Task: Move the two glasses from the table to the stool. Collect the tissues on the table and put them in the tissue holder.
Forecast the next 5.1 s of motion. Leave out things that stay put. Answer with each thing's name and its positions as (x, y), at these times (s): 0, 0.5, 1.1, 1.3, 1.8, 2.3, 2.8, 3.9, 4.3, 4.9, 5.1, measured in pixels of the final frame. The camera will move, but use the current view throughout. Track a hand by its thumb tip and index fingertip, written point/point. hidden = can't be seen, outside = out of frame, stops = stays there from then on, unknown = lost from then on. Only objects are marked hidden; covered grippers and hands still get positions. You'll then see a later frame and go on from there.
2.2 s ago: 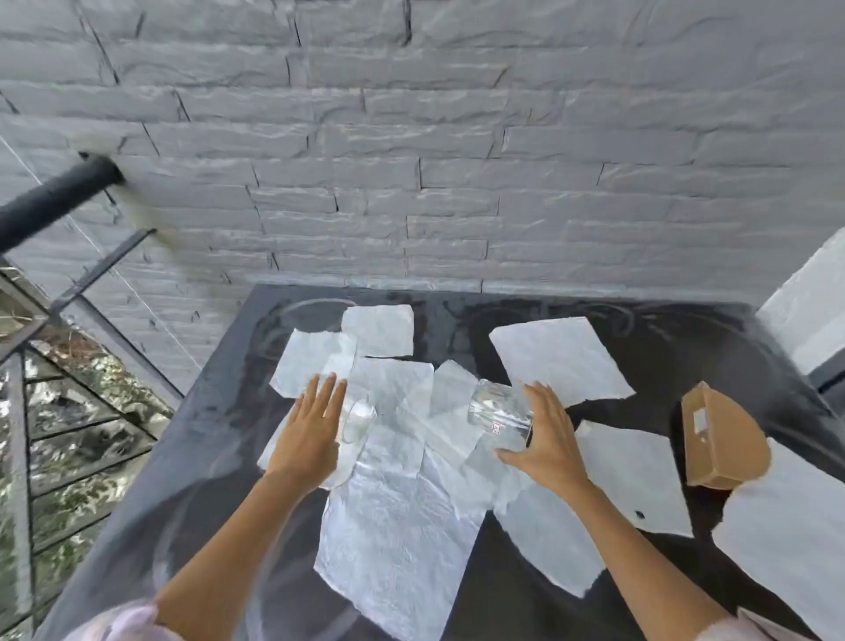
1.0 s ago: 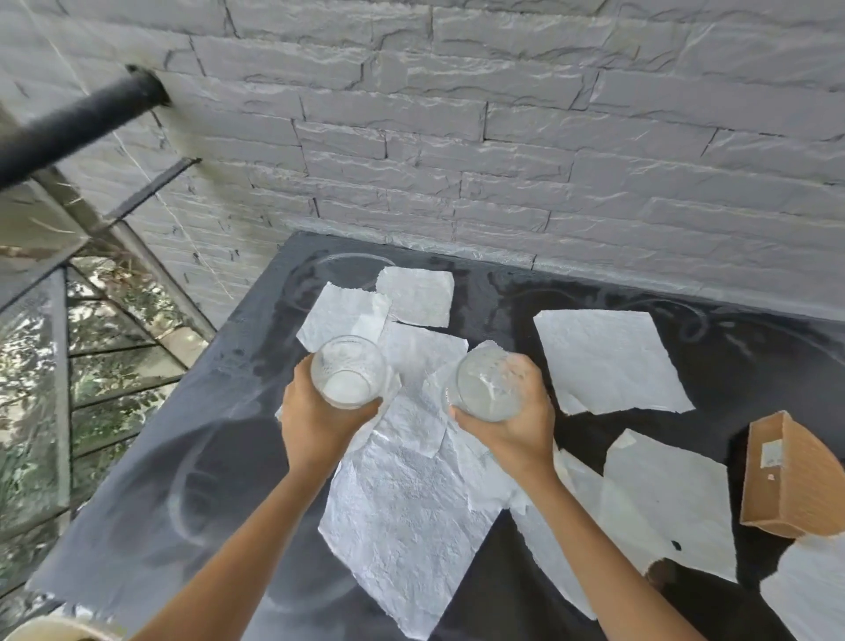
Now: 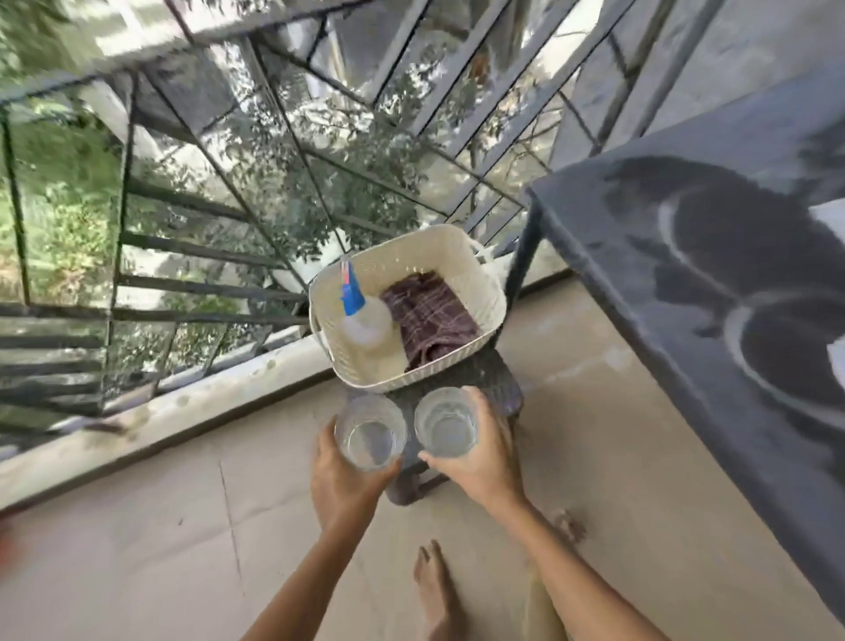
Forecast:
clear drinking glass: (448, 423) (427, 406) (426, 406) (426, 406) (426, 406) hidden hidden hidden hidden hidden hidden
left hand: (402, 454)/(342, 413) (392, 440)/(348, 408) (394, 455)/(321, 401) (398, 421)/(339, 360) outside unknown
right hand: (418, 457)/(464, 387) (406, 436)/(440, 379) (400, 429)/(444, 362) (416, 393)/(465, 332) outside unknown

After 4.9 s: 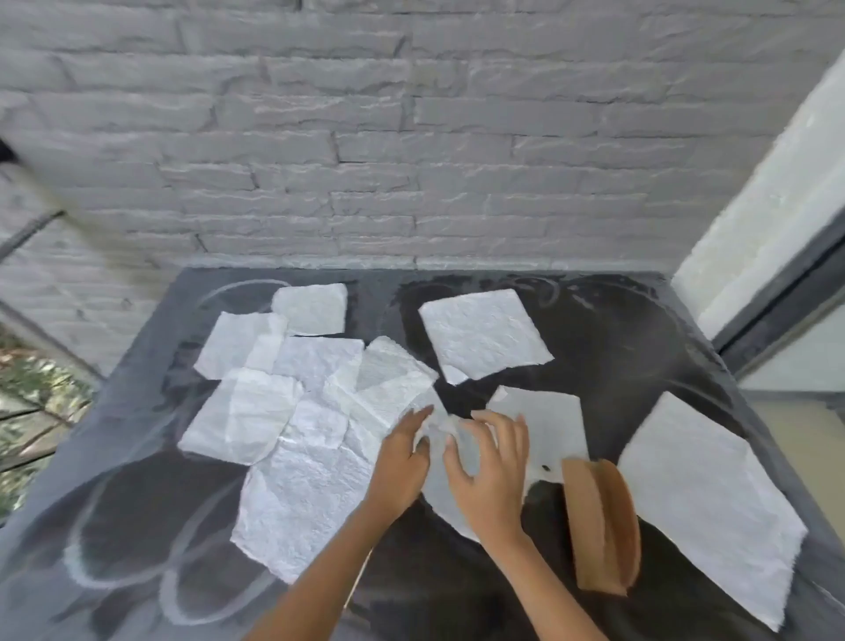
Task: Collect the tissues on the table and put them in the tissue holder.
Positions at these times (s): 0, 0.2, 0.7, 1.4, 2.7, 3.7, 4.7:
white tissue stack: (242, 415) (242, 415) (242, 415) (188, 393) (183, 377) (205, 375) (173, 431)
white tissue: (310, 308) (310, 308) (310, 308) (310, 308) (310, 308) (213, 362) hidden
white tissue: (318, 377) (318, 377) (318, 377) (318, 377) (318, 377) (318, 377) (276, 365)
left hand: (409, 435)/(418, 402) (285, 435)/(291, 398) (160, 458)/(168, 422) (158, 403)/(170, 395) (149, 359)/(161, 350) (151, 333)/(207, 338) (130, 415)/(150, 410)
right hand: (442, 429)/(448, 423) (331, 425)/(344, 408) (210, 461)/(216, 430) (175, 403)/(177, 386) (258, 321)/(277, 311) (179, 390)/(194, 356) (228, 380)/(234, 355)

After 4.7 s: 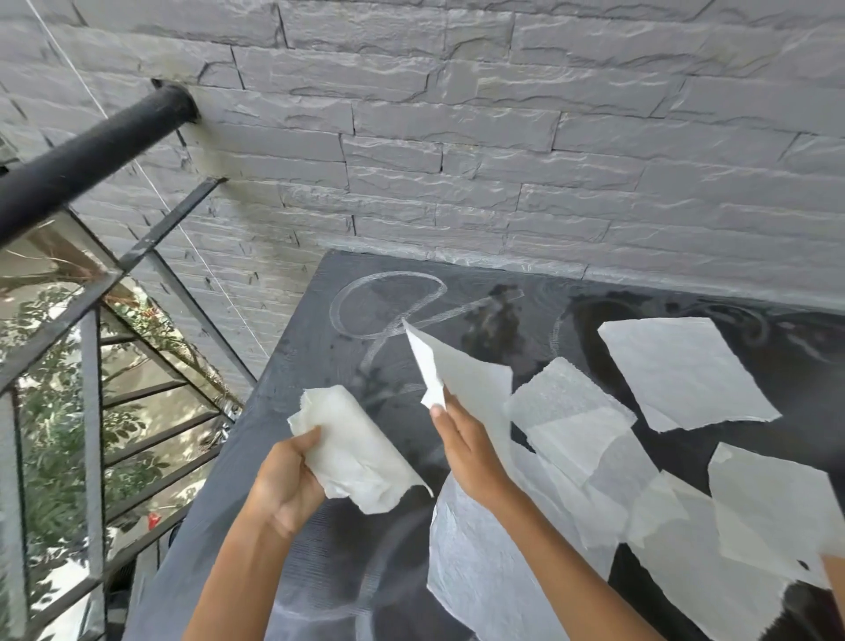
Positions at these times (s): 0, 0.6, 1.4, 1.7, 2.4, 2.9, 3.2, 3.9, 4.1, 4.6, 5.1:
white tissue stack: (357, 449) (403, 416) (440, 412) (465, 396) (462, 444) (503, 426) (544, 430) (603, 425) (611, 429) (658, 444) (644, 469)
white tissue: (462, 386) (404, 416) hidden hidden hidden hidden hidden hidden hidden hidden hidden
white tissue: (570, 415) (570, 415) (558, 392) (517, 429) hidden hidden hidden hidden hidden hidden hidden
white tissue: (605, 482) (605, 482) (605, 482) (605, 482) (605, 482) (532, 413) (546, 427) hidden hidden hidden hidden
white tissue: (685, 371) (685, 371) (685, 371) (685, 371) (685, 371) (685, 371) (685, 371) (682, 358) (695, 379) (669, 441) hidden
left hand: (325, 430)/(343, 426) (403, 384)/(430, 401) (429, 400)/(444, 394) (481, 382)/(506, 399) (443, 426)/(451, 410) (503, 403)/(529, 415) (551, 415)/(572, 413) (585, 405)/(592, 393) (595, 406)/(608, 398) (639, 433)/(648, 421) (606, 433)/(620, 430)
right hand: (433, 404)/(430, 372) (415, 478)/(414, 417) (528, 384)/(526, 377) (484, 381)/(473, 379) (568, 476)/(574, 447) (519, 427)/(523, 399) (576, 429)/(579, 397) (670, 393)/(661, 380) (690, 407)/(677, 386) (690, 491)/(664, 445) (730, 494)/(734, 463)

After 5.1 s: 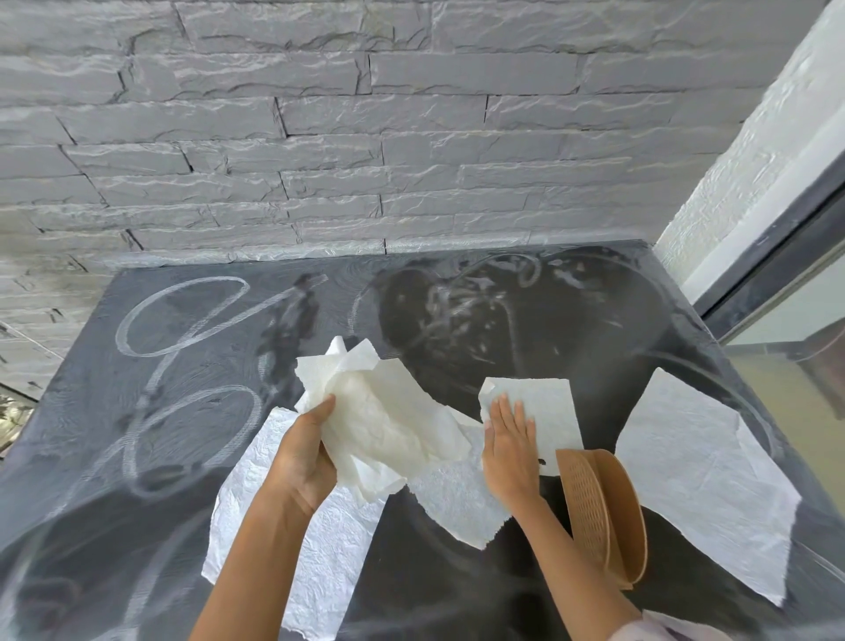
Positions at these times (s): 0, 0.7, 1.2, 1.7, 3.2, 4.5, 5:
white tissue stack: (378, 419) (394, 411) (323, 436) (276, 477) (153, 496) (543, 397) (541, 394)
white tissue: (535, 420) (417, 400) hidden hidden hidden hidden hidden
white tissue: (457, 486) (457, 486) (457, 486) (396, 444) hidden hidden hidden
large white tissue: (304, 529) (304, 529) (304, 529) (304, 529) (272, 436) hidden hidden
large white tissue: (709, 476) (709, 476) (709, 476) (709, 476) (709, 476) (709, 476) (700, 334)
left hand: (338, 395)/(355, 389) (357, 381)/(391, 380) (284, 427)/(295, 411) (233, 461)/(253, 452) (102, 478)/(146, 455) (503, 362)/(523, 365) (496, 350)/(520, 356)
right hand: (492, 420)/(500, 393) (348, 418)/(356, 375) (423, 504)/(438, 449) (367, 445)/(371, 413) (229, 444)/(237, 398) (654, 474)/(665, 439) (667, 350)/(666, 312)

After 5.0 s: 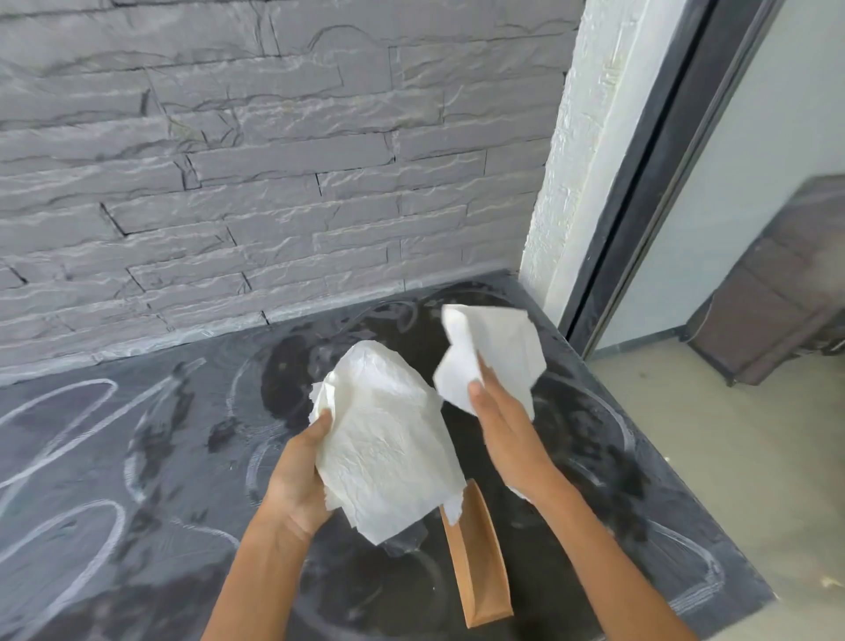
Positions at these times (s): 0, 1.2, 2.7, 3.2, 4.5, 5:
white tissue stack: (385, 443) (263, 470) (277, 484) (301, 464) (502, 509) (493, 524)
left hand: (333, 410)/(364, 409) (189, 440)/(228, 446) (183, 441)/(183, 393) (231, 458)/(226, 435) (436, 470)/(450, 438) (454, 461)/(462, 452)
right hand: (456, 385)/(450, 350) (335, 454)/(325, 454) (341, 449)/(346, 395) (366, 462)/(367, 441) (555, 546)/(604, 540) (508, 590)/(525, 584)

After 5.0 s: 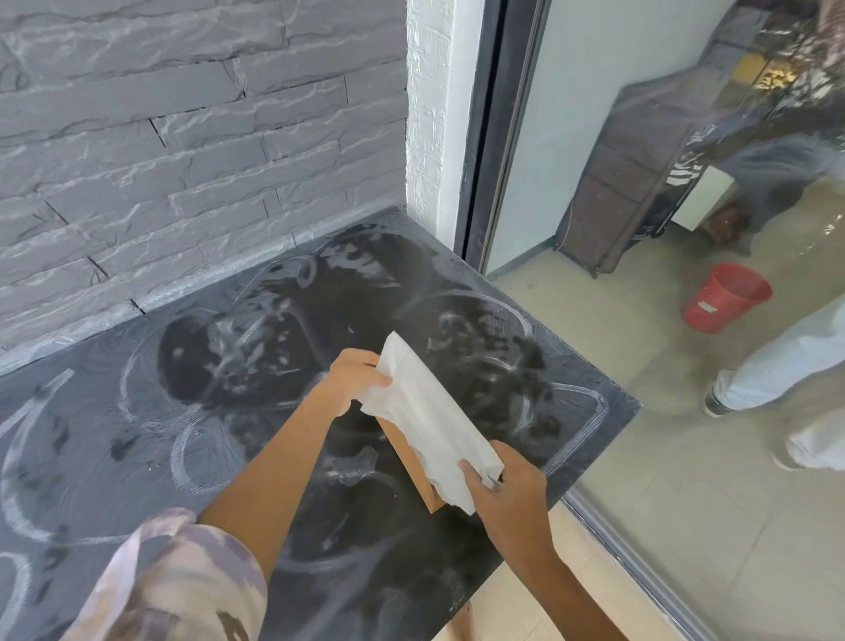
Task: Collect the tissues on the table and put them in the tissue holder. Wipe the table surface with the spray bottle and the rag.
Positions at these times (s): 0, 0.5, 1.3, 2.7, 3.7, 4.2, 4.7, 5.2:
brown tissue holder: (413, 465) (413, 465) (413, 457) outside outside outside stops
white tissue stack: (432, 422) (430, 447) (427, 449) outside outside outside stops
left hand: (386, 384)/(390, 373) (378, 395)/(382, 390) (377, 444)/(394, 438) outside outside outside outside unknown
right hand: (456, 464)/(468, 454) (453, 484)/(457, 466) (439, 417)/(434, 435) outside outside outside outside outside

